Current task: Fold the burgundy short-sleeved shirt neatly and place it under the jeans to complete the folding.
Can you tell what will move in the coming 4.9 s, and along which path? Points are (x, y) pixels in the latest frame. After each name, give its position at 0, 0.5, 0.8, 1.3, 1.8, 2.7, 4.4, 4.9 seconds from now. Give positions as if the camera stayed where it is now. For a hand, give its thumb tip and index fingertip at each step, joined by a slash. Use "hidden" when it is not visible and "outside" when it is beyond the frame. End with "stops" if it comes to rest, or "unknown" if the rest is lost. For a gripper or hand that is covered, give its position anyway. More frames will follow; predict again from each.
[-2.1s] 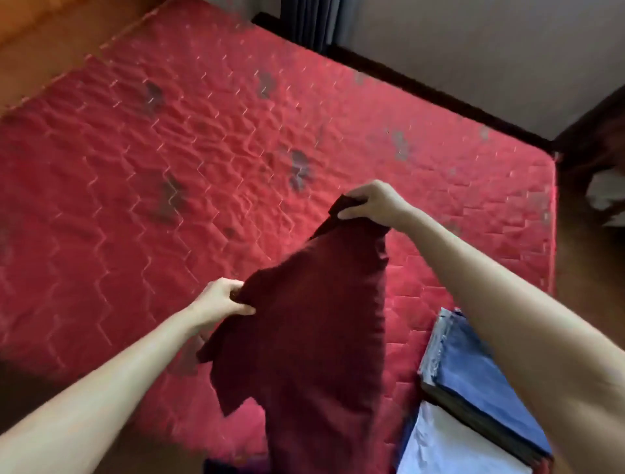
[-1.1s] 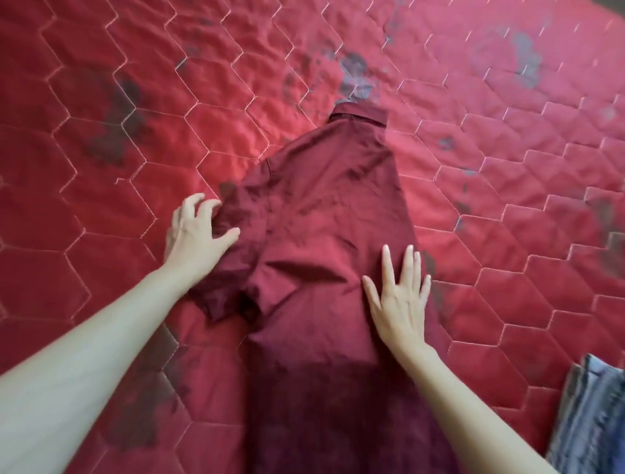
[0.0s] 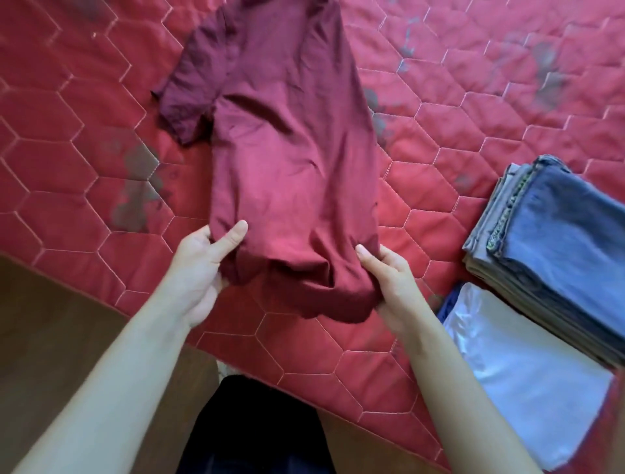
burgundy short-sleeved shirt: (290, 156) (294, 182) (290, 179) (288, 197) (290, 199) (301, 198) stops
left hand: (248, 226)/(252, 224) (265, 297)/(260, 296) (267, 285)/(265, 280) (238, 303)/(225, 293) (228, 304)/(214, 281) (269, 294)/(263, 264) (259, 144)/(251, 119) (231, 115)/(229, 93)
right hand: (354, 250)/(343, 245) (356, 295)/(392, 276) (346, 275)/(339, 272) (360, 290)/(372, 290) (364, 299)/(384, 284) (308, 292)/(320, 262) (275, 139)/(278, 109) (301, 115)/(313, 93)

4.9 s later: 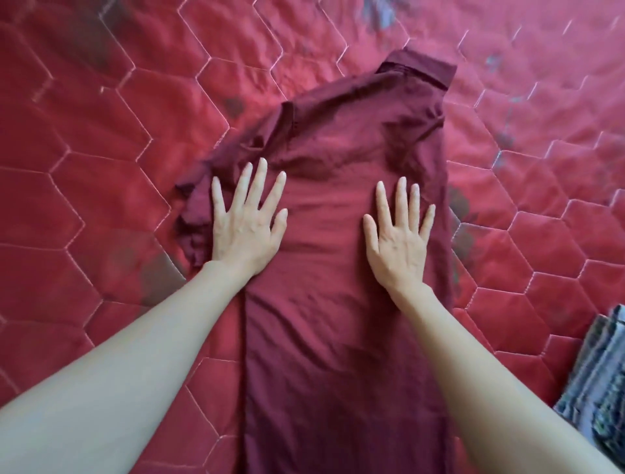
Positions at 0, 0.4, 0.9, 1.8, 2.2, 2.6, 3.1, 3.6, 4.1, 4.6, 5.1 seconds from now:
burgundy short-sleeved shirt: (342, 274) (342, 274) (361, 266) (360, 258) (365, 256) (365, 255) (346, 251) (345, 256) (348, 250) (342, 251) (339, 253)
left hand: (281, 212)/(278, 177) (192, 203)/(178, 180) (200, 205)/(194, 204) (200, 196)/(190, 167) (192, 167)/(184, 169) (186, 164)/(180, 163) (146, 159)/(141, 136) (296, 219)/(276, 205) (251, 160)/(248, 167) (153, 165)/(142, 162) (146, 170)/(137, 155)
right hand: (369, 216)/(385, 185) (243, 169)/(234, 130) (229, 192)/(209, 175) (229, 218)/(234, 198) (247, 263)/(256, 231) (259, 244)/(259, 251) (212, 228)/(218, 222) (303, 192)/(309, 164) (280, 242)/(284, 224) (197, 279)/(189, 247) (177, 284)/(169, 269)

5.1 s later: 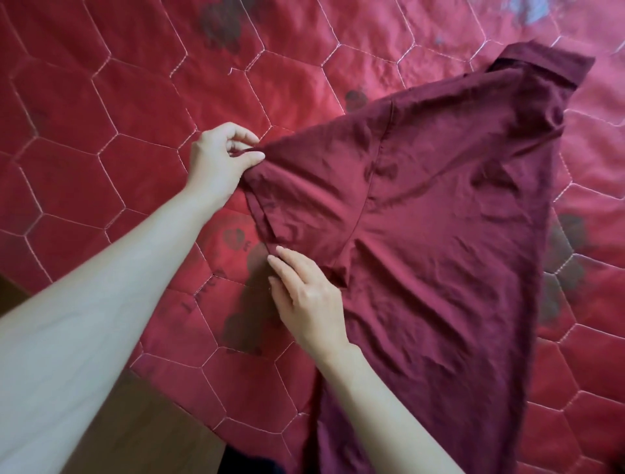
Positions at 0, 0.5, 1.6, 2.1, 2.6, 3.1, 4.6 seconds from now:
left hand: (264, 158)/(258, 142) (253, 172)/(235, 154) (313, 187)/(301, 146) (312, 186)/(301, 146) (288, 172)/(274, 131) (291, 152)/(281, 132) (377, 229)/(368, 189)
right hand: (280, 273)/(275, 257) (361, 175)/(366, 140) (446, 91)/(459, 56) (428, 205)/(442, 172) (314, 203)/(324, 157) (294, 249)/(297, 213) (366, 136)/(359, 105)

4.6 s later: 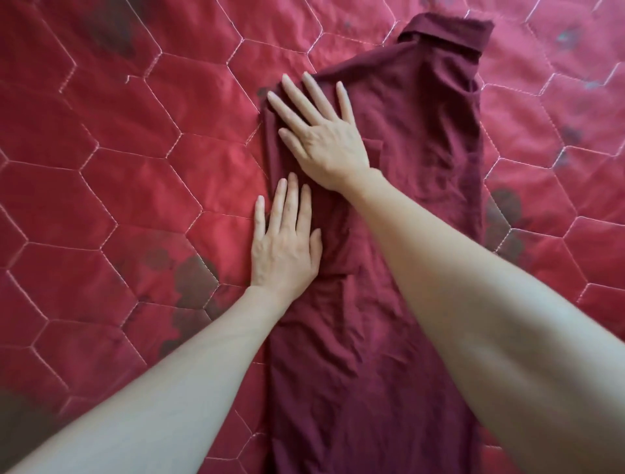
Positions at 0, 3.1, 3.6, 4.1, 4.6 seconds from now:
burgundy short-sleeved shirt: (381, 254) (378, 169) (380, 153) (389, 299) (395, 316)
left hand: (312, 228)/(298, 188) (312, 119)/(310, 126) (294, 273)/(281, 252) (292, 426)/(265, 394) (306, 412)/(281, 406)
right hand: (286, 133)/(276, 101) (442, 102)/(436, 116) (441, 268)/(448, 269) (446, 405)/(451, 395) (477, 406)/(478, 386)

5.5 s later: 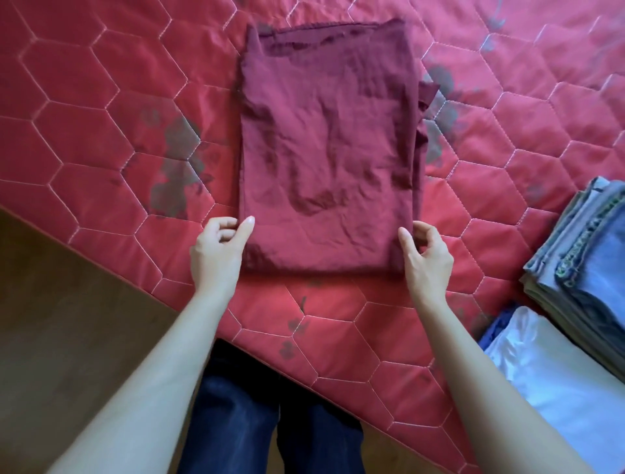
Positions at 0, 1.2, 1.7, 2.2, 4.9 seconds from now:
burgundy short-sleeved shirt: (330, 151) (324, 168) (339, 165) (337, 169) (344, 174)
left hand: (250, 216)/(239, 222) (269, 88)/(249, 86) (287, 77)/(282, 75) (276, 184)/(271, 179) (261, 248)/(275, 233)
right hand: (402, 229)/(408, 225) (384, 79)/(399, 89) (429, 102)/(427, 109) (400, 197)/(407, 194) (416, 248)/(419, 239)

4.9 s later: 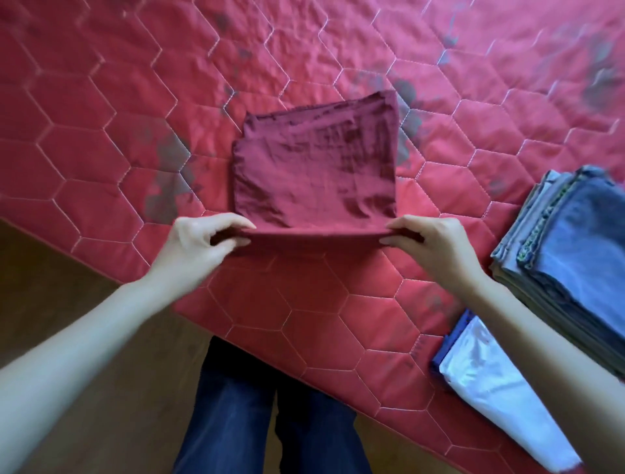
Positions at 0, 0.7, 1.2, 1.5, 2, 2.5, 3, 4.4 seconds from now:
burgundy short-sleeved shirt: (317, 176) (315, 161) (311, 153) stops
left hand: (245, 243)/(256, 229) (255, 117)/(246, 100) (250, 115)/(240, 98) (247, 103)/(239, 80) (258, 139)/(243, 111) (245, 116)/(226, 113) (254, 106)/(243, 124) (255, 143)/(240, 117)
right hand: (382, 236)/(385, 229) (358, 102)/(365, 99) (363, 91)/(365, 90) (337, 88)/(343, 67) (351, 124)/(362, 101) (367, 130)/(385, 104) (366, 137)/(380, 115) (365, 147)/(383, 123)

